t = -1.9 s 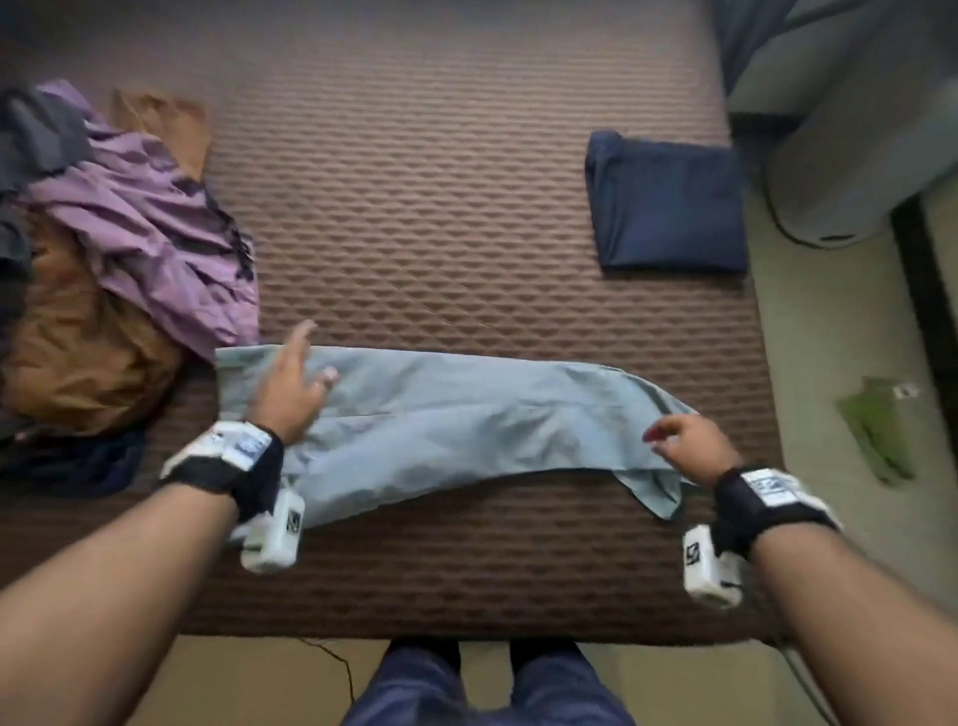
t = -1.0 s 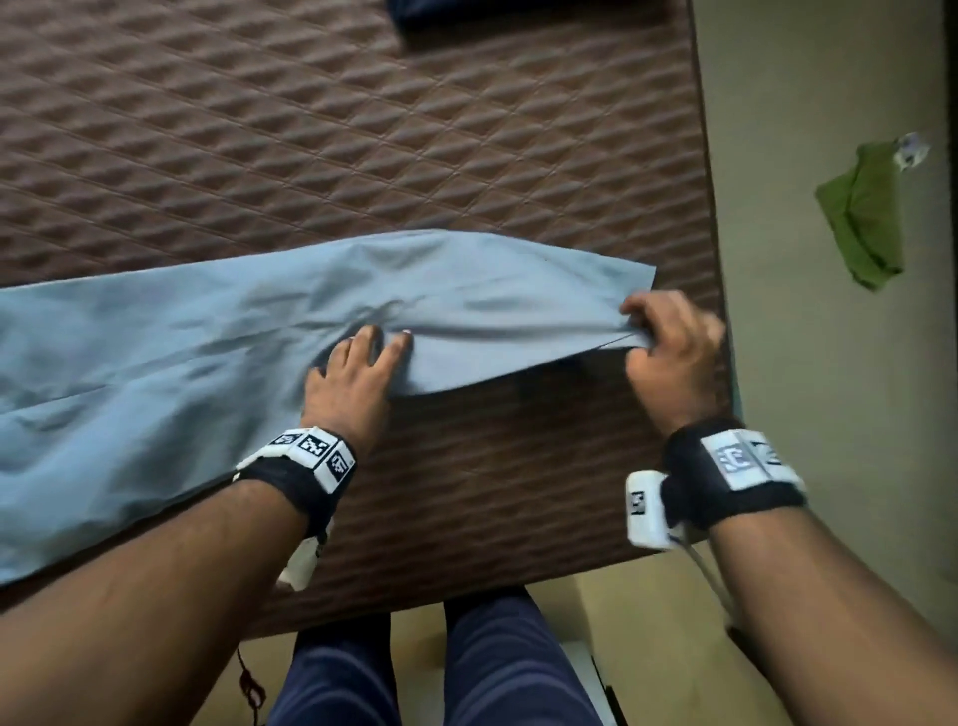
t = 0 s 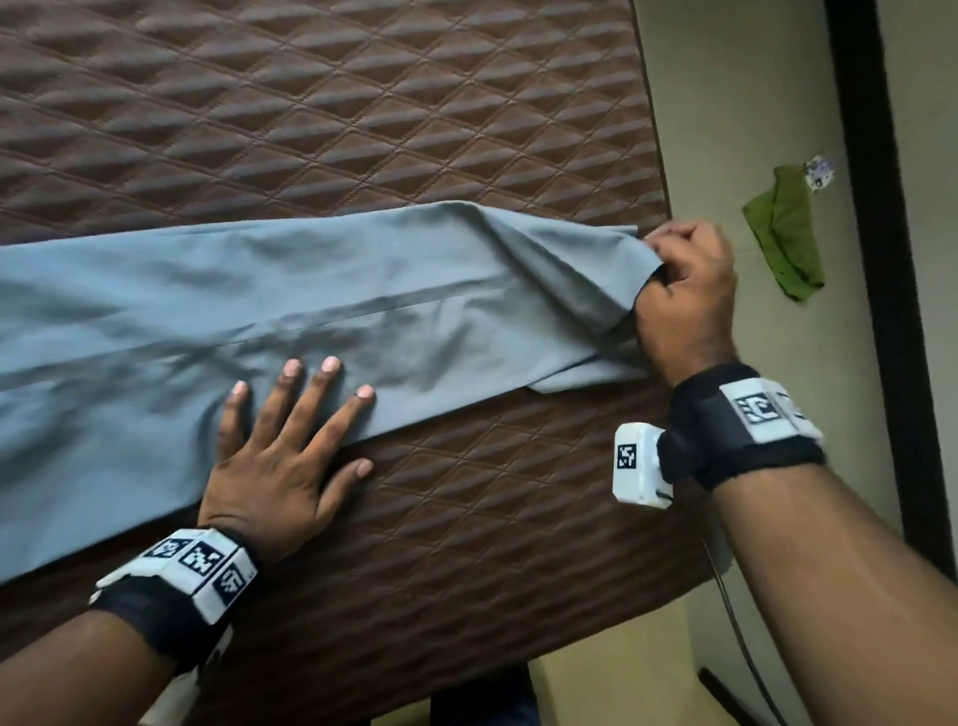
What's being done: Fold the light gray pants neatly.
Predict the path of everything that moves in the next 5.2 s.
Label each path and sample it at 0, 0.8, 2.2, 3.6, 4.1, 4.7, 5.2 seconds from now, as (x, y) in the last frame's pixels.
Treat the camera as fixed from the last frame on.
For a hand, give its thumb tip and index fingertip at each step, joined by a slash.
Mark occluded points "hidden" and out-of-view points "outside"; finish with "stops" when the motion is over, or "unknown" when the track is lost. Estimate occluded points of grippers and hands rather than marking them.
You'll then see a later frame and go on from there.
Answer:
light gray pants: (254, 337) (219, 374) (222, 318) (349, 348) (367, 344) (228, 373) (246, 362)
left hand: (362, 456)/(357, 384) (433, 388)/(399, 323) (601, 187)/(585, 165) (306, 246)/(296, 231) (354, 247)/(330, 177) (466, 363)/(423, 295) (466, 351)/(415, 285)
right hand: (650, 267)/(635, 255) (584, 274)/(617, 237) (620, 298)/(661, 309) (588, 196)/(564, 157) (597, 198)/(614, 143) (639, 221)/(668, 252) (527, 311)/(540, 240)

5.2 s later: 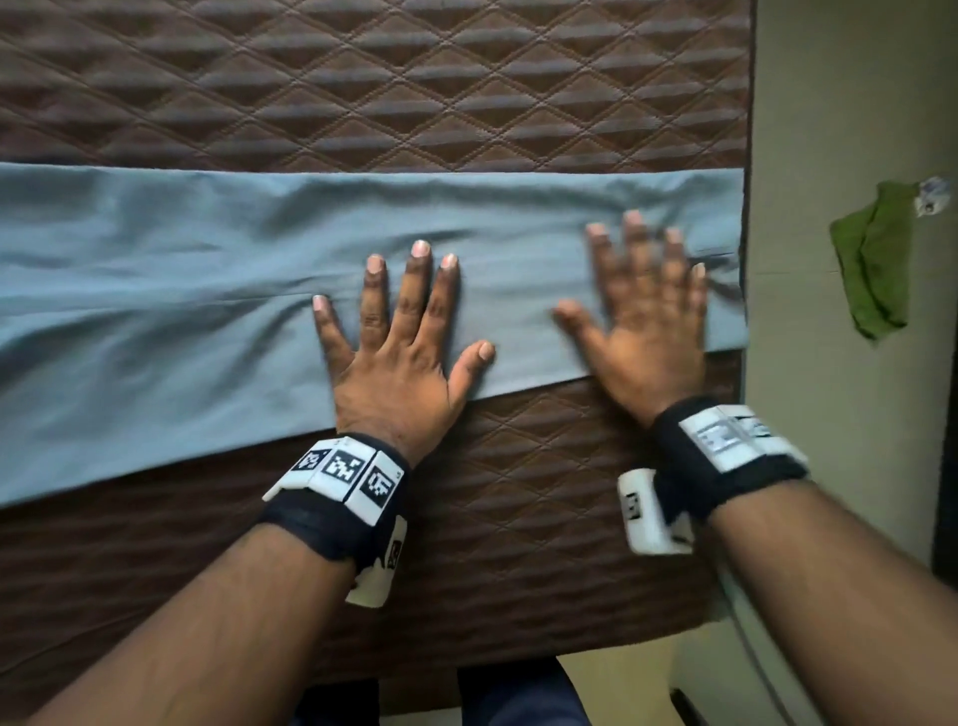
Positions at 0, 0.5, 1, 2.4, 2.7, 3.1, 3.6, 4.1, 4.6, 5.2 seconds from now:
left hand: (485, 344)/(443, 263) (472, 366)/(449, 287) (104, 409)/(15, 323) (285, 270)/(257, 199) (292, 269)/(266, 199) (350, 299)/(325, 226) outside outside (29, 446)/outside outside
right hand: (559, 312)/(589, 234) (494, 337)/(512, 265) (476, 334)/(509, 261) (383, 280)/(428, 192) (653, 217)/(732, 152) (395, 276)/(413, 201) (325, 283)/(376, 199) (208, 379)/(238, 286) (51, 425)/(38, 343) outside

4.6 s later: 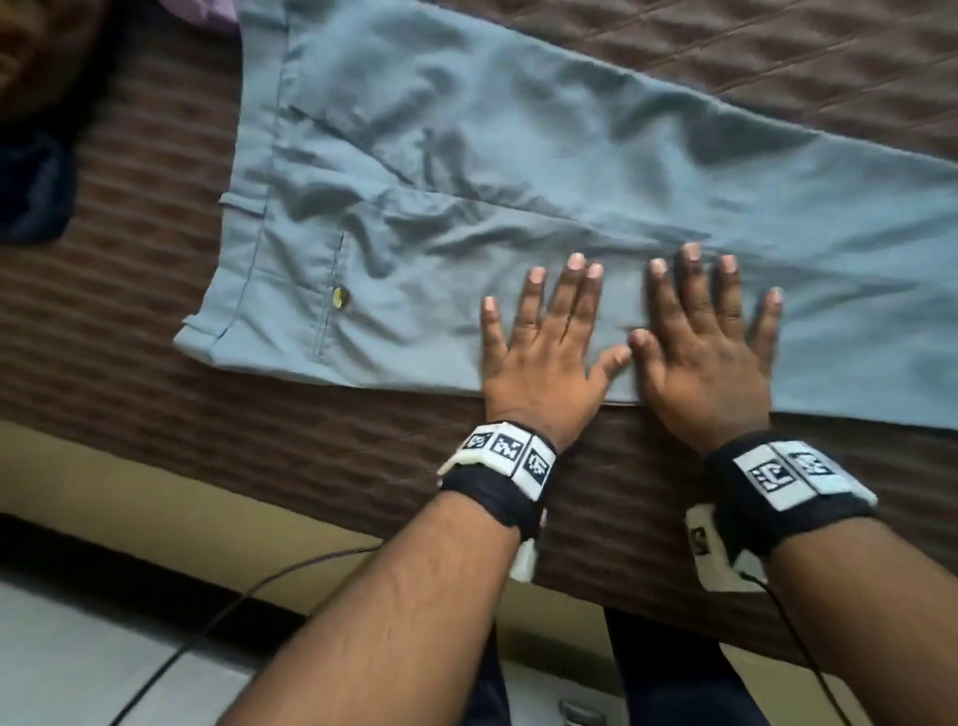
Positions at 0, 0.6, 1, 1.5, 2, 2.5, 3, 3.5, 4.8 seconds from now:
light gray pants: (614, 232) (614, 232) (614, 232) (614, 232) (614, 232) (614, 232) (662, 275) (524, 236) (536, 253)
left hand: (614, 348)/(578, 277) (337, 327)/(309, 258) (479, 274)/(469, 200) (559, 188)/(579, 107) (797, 248)/(772, 162) outside/(937, 287) outside (667, 263)/(669, 259) (646, 221)/(624, 147)
right hand: (638, 336)/(658, 264) (534, 335)/(578, 255) (522, 314)/(570, 242) (552, 260)/(591, 195) (953, 278)/outside outside outside (936, 278)/outside (883, 369)/(914, 331)

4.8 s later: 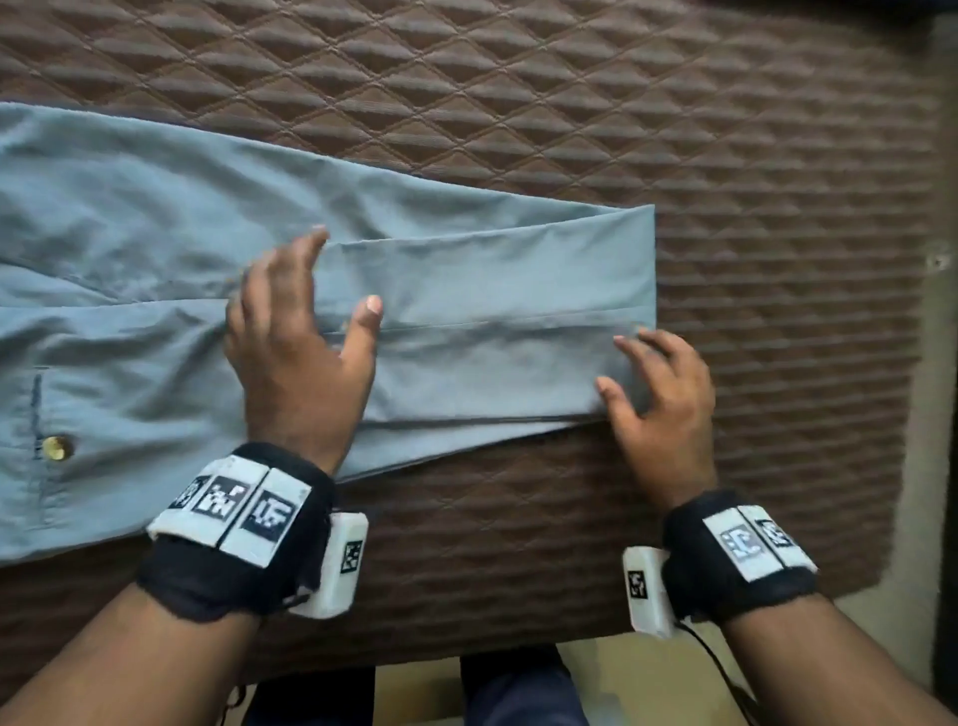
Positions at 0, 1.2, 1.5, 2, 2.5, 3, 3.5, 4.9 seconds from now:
light gray pants: (337, 314) (372, 358) (389, 367) (404, 367) (282, 319) stops
left hand: (368, 305)/(325, 242) (663, 231)/(631, 214) (657, 229)/(645, 202) (680, 223)/(651, 217) (545, 310)/(530, 256) (483, 374)/(468, 310) (505, 403)/(502, 325) (436, 341)/(375, 279)
right hand: (606, 378)/(620, 340) (641, 393)/(648, 395) (648, 402)/(650, 403) (651, 411)/(651, 407) (621, 331)/(636, 287) (499, 369)/(508, 305) (515, 369)/(529, 303) (592, 298)/(618, 237)

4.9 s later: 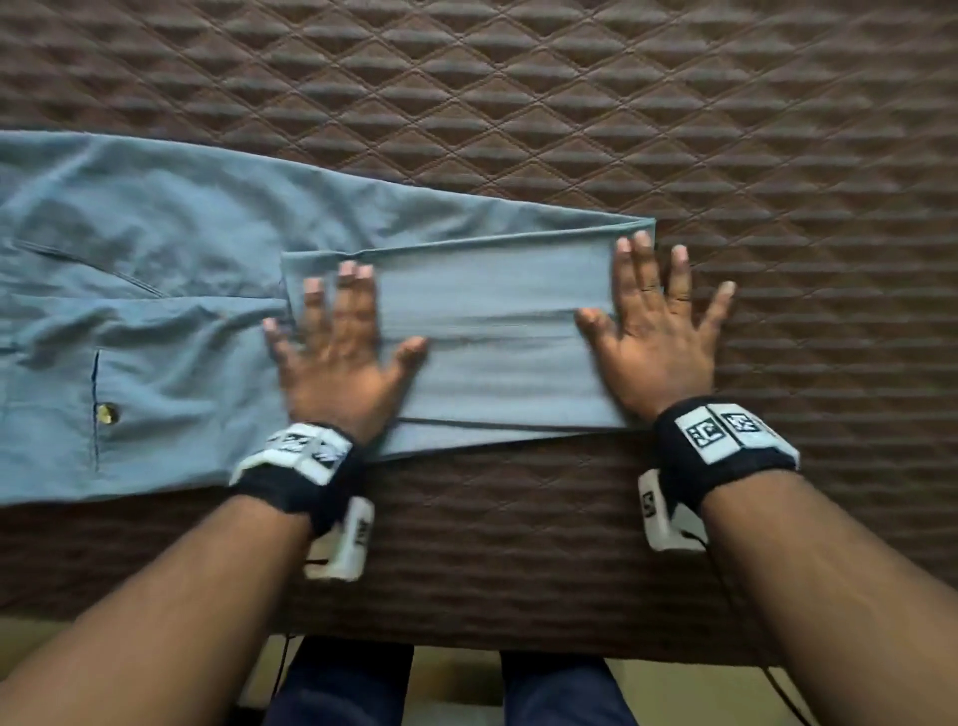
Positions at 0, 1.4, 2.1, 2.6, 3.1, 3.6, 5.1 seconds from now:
light gray pants: (277, 307) (153, 303) (118, 305) stops
left hand: (422, 342)/(373, 281) outside/(36, 351) (93, 368)/(78, 306) (162, 387)/(139, 316) (102, 386)/(60, 313) (140, 303)/(137, 232) (111, 402)/(75, 337)
right hand: (587, 307)/(621, 242) outside (138, 394)/(132, 326) (290, 386)/(363, 334) (221, 397)/(251, 328) (130, 302)/(153, 240) (260, 388)/(293, 324)

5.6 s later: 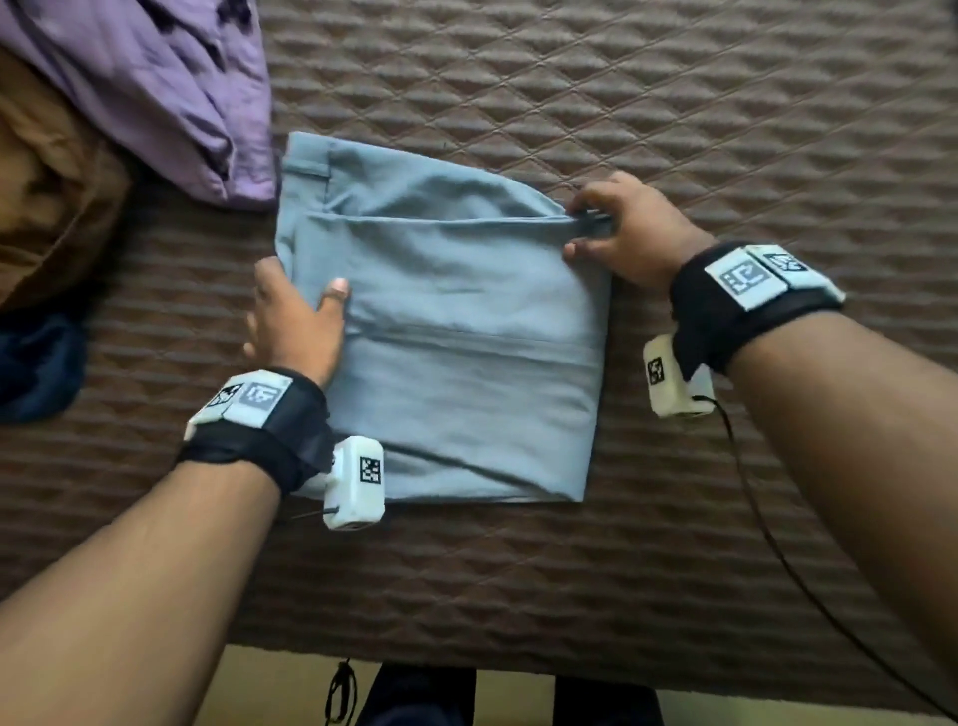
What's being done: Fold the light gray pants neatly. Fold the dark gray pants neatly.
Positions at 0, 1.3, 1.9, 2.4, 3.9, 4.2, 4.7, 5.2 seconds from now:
light gray pants: (442, 329) (641, 413) (710, 442) outside outside outside hidden hidden
left hand: (343, 275)/(291, 268) (530, 581)/(505, 580) (669, 478)/(638, 439) outside outside (797, 277)/(747, 194) (193, 388)/(91, 315) (209, 387)/(139, 318)
right hand: (569, 248)/(569, 212) (809, 561)/(816, 563) (812, 481)/(817, 421) outside outside (820, 249)/(834, 178) (244, 241)/(222, 163) (70, 272)/(47, 253)

